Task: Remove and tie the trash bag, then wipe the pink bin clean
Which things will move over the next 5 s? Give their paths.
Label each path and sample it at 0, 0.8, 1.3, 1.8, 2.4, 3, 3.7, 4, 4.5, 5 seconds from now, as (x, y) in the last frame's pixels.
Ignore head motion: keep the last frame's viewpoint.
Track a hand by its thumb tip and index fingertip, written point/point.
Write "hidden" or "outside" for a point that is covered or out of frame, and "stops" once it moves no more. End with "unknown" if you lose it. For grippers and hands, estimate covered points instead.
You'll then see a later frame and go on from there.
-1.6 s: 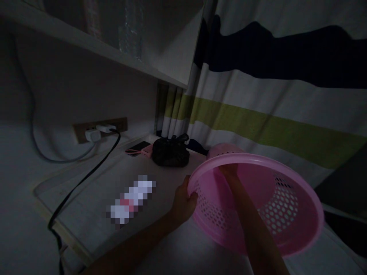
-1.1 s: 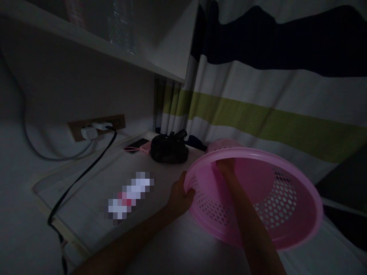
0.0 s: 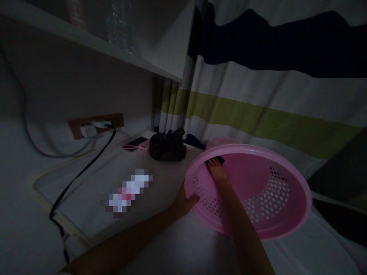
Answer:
pink perforated plastic bin: (247, 188) (251, 191) (250, 190) (251, 189) (249, 188) (248, 188) (250, 189) (252, 190) (250, 189) (255, 191)
small black wiping cloth: (216, 160) (218, 164) (225, 159) (233, 158) (229, 157) (223, 164) (230, 162) (235, 161) (232, 159) (236, 162)
left hand: (200, 196)/(195, 178) (198, 195)/(200, 181) (199, 194)/(201, 179) (200, 195)/(202, 180) (201, 194)/(200, 178) (201, 194)/(201, 178) (203, 195)/(202, 177) (205, 196)/(204, 179) (204, 195)/(203, 179) (207, 200)/(209, 187)
right hand: (210, 166)/(205, 162) (212, 166)/(212, 165) (223, 160)/(220, 153) (227, 157)/(225, 151) (222, 159)/(221, 153) (215, 166)/(218, 166) (223, 165)/(222, 165) (227, 161)/(226, 158) (225, 161)/(228, 155) (225, 164)/(226, 158)

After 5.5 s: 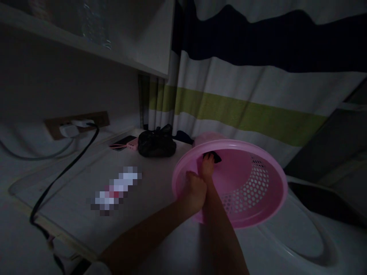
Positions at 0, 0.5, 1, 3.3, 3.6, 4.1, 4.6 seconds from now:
pink perforated plastic bin: (229, 180) (219, 180) (220, 181) (234, 182) stops
small black wiping cloth: (213, 157) (211, 156) hidden (221, 163) (218, 164) (212, 164) (205, 160)
left hand: (201, 186)/(203, 180) (201, 187)/(202, 179) (216, 200)/(210, 196) (236, 232)/(230, 201) (235, 243)/(229, 203) (234, 242)/(233, 205) (233, 243)/(233, 205)
right hand: (206, 160)/(206, 154) (206, 159)/(207, 153) (206, 142)/(208, 142) (214, 165)/(216, 163) (210, 167)/(214, 165) (207, 167)/(207, 164) (203, 165)/(199, 161)

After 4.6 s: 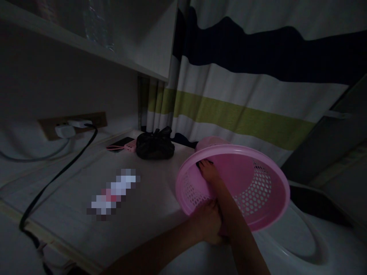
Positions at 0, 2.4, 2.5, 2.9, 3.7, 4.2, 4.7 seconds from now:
small black wiping cloth: (204, 163) (206, 157) (210, 155) (209, 154) (209, 161) (213, 158) (219, 154)
left hand: (233, 245)/(232, 207) (235, 240)/(226, 201) (235, 241)/(226, 201) (235, 239)/(226, 200) stops
right hand: (202, 168)/(198, 163) (212, 158)/(203, 155) (213, 153)/(205, 149) (211, 158)/(206, 152) (214, 167)/(206, 166) (219, 161)/(211, 158) (217, 154)/(217, 147)

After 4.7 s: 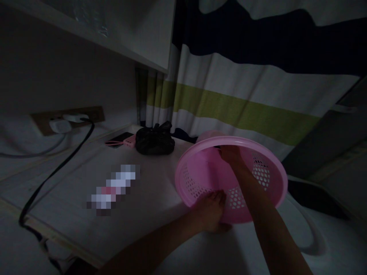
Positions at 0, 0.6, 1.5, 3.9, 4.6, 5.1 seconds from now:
small black wiping cloth: (220, 149) (214, 149) (210, 156) hidden (211, 159) (211, 160)
left hand: (233, 231)/(226, 195) (232, 230)/(226, 195) (231, 231)/(229, 198) (230, 230)/(229, 196) (226, 228)/(226, 205) (227, 228)/(226, 204)
right hand: (218, 149)/(218, 143) (216, 153)/(214, 146) (207, 165)/(208, 157) unknown

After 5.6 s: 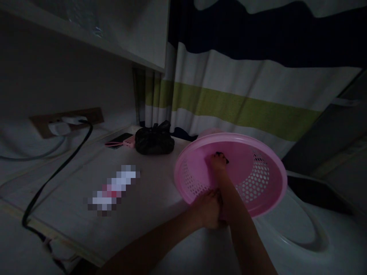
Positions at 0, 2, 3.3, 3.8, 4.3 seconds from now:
small black wiping cloth: (221, 157) (226, 155) (223, 155) (222, 148) hidden
right hand: (215, 159)/(215, 158) (220, 157)/(219, 152) (215, 158)/(217, 153) (216, 153)/(216, 150) (217, 140)/(217, 136)

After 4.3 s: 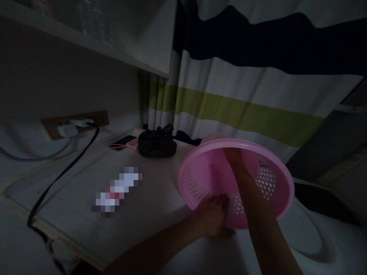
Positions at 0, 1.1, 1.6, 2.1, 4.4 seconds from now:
right hand: (219, 145)/(219, 140) (214, 164)/(213, 165) unknown

